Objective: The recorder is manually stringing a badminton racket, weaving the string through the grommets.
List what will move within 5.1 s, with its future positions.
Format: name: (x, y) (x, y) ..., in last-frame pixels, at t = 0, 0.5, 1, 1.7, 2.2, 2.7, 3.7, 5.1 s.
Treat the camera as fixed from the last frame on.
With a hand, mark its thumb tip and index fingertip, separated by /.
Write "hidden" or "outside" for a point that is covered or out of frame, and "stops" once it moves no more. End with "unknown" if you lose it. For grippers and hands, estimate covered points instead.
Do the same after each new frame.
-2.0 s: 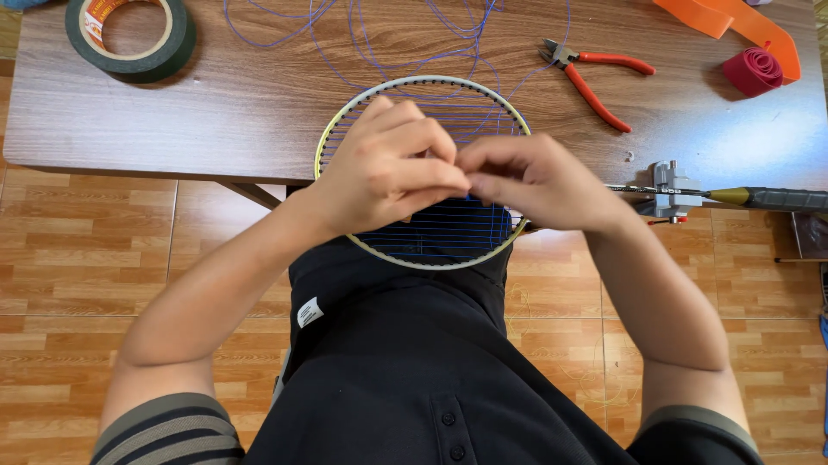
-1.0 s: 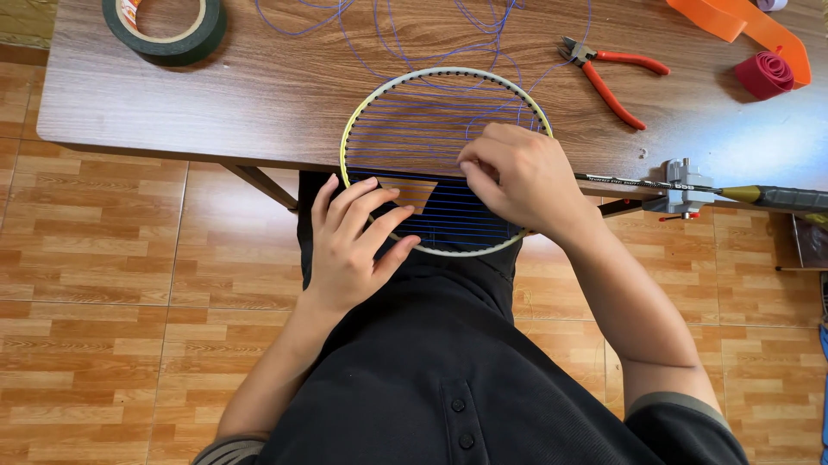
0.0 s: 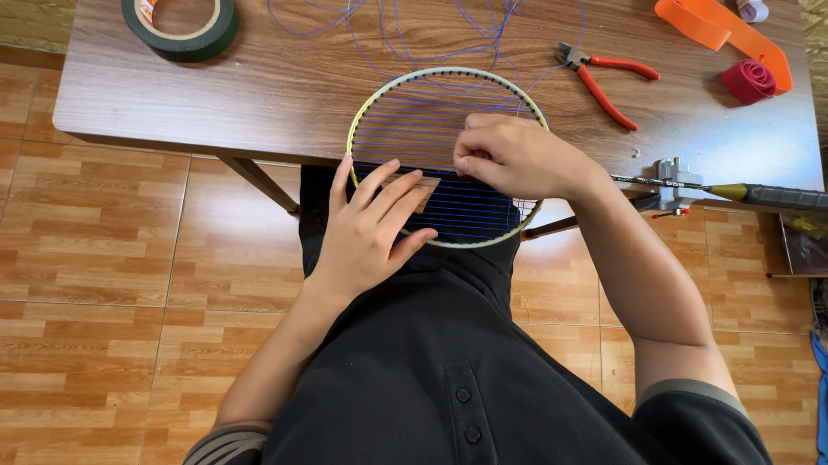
blue racket string: (458, 147) (459, 145) (455, 152) (457, 176) (453, 173) (465, 187) (455, 192) (501, 212)
left hand: (435, 231)/(423, 188) (437, 228)/(424, 186) (434, 183)/(420, 171) (455, 197)/(441, 186) (450, 190)/(441, 183) (438, 207)/(430, 199) (441, 197)/(434, 189) (492, 222)/(483, 215)
right hand: (463, 164)/(466, 162) (463, 159)/(469, 164) (459, 171)/(465, 167) (464, 178)/(470, 178) (467, 185)/(463, 170) (478, 203)/(481, 197) (471, 199)/(474, 195) (536, 238)/(537, 231)

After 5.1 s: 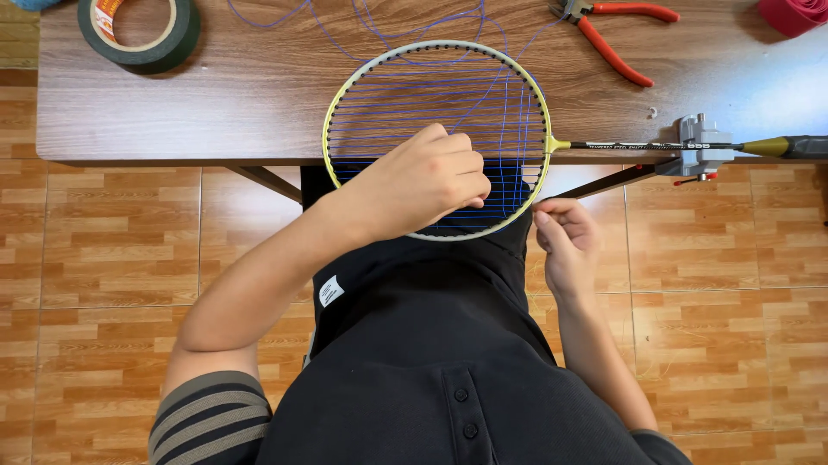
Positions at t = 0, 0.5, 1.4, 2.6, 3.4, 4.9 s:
left hand: (481, 205)/(470, 198) (484, 197)/(473, 189) (477, 185)/(471, 185) (481, 189)/(470, 184) (481, 200)/(473, 191) (483, 207)/(472, 198)
right hand: (542, 213)/(542, 206) (497, 208)/(496, 205) (513, 233)/(492, 197) (533, 235)/(487, 199) (512, 241)/(489, 205) (517, 239)/(495, 209)

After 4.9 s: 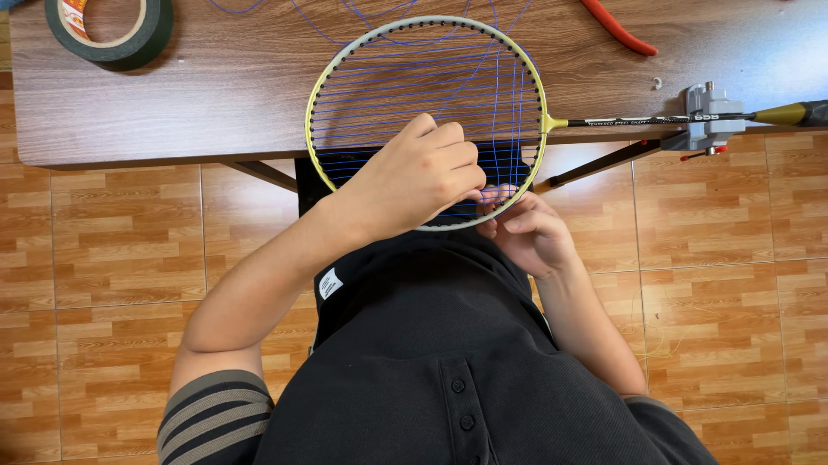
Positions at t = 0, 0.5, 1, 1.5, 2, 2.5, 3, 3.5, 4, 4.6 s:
blue racket string: (483, 192) (492, 192) (498, 189) (505, 190) (502, 196) (479, 167) (472, 179) (473, 172) (478, 144) (476, 141)
left hand: (477, 197)/(465, 189) (476, 192)/(477, 191) (476, 198)/(475, 201) (486, 196)/(476, 197) (496, 194)/(487, 190) (506, 271)/(507, 256) (497, 306)/(504, 292) (476, 257)/(480, 248) (469, 196)/(460, 198) (480, 208)/(472, 207)
right hand: (517, 227)/(493, 197) (504, 225)/(493, 198) (503, 224)/(495, 199) (501, 230)/(494, 205) (499, 228)/(492, 205) (520, 233)/(518, 227) (471, 291)/(478, 270) (478, 254)/(480, 248) (536, 213)/(525, 210) (530, 212)/(520, 209)

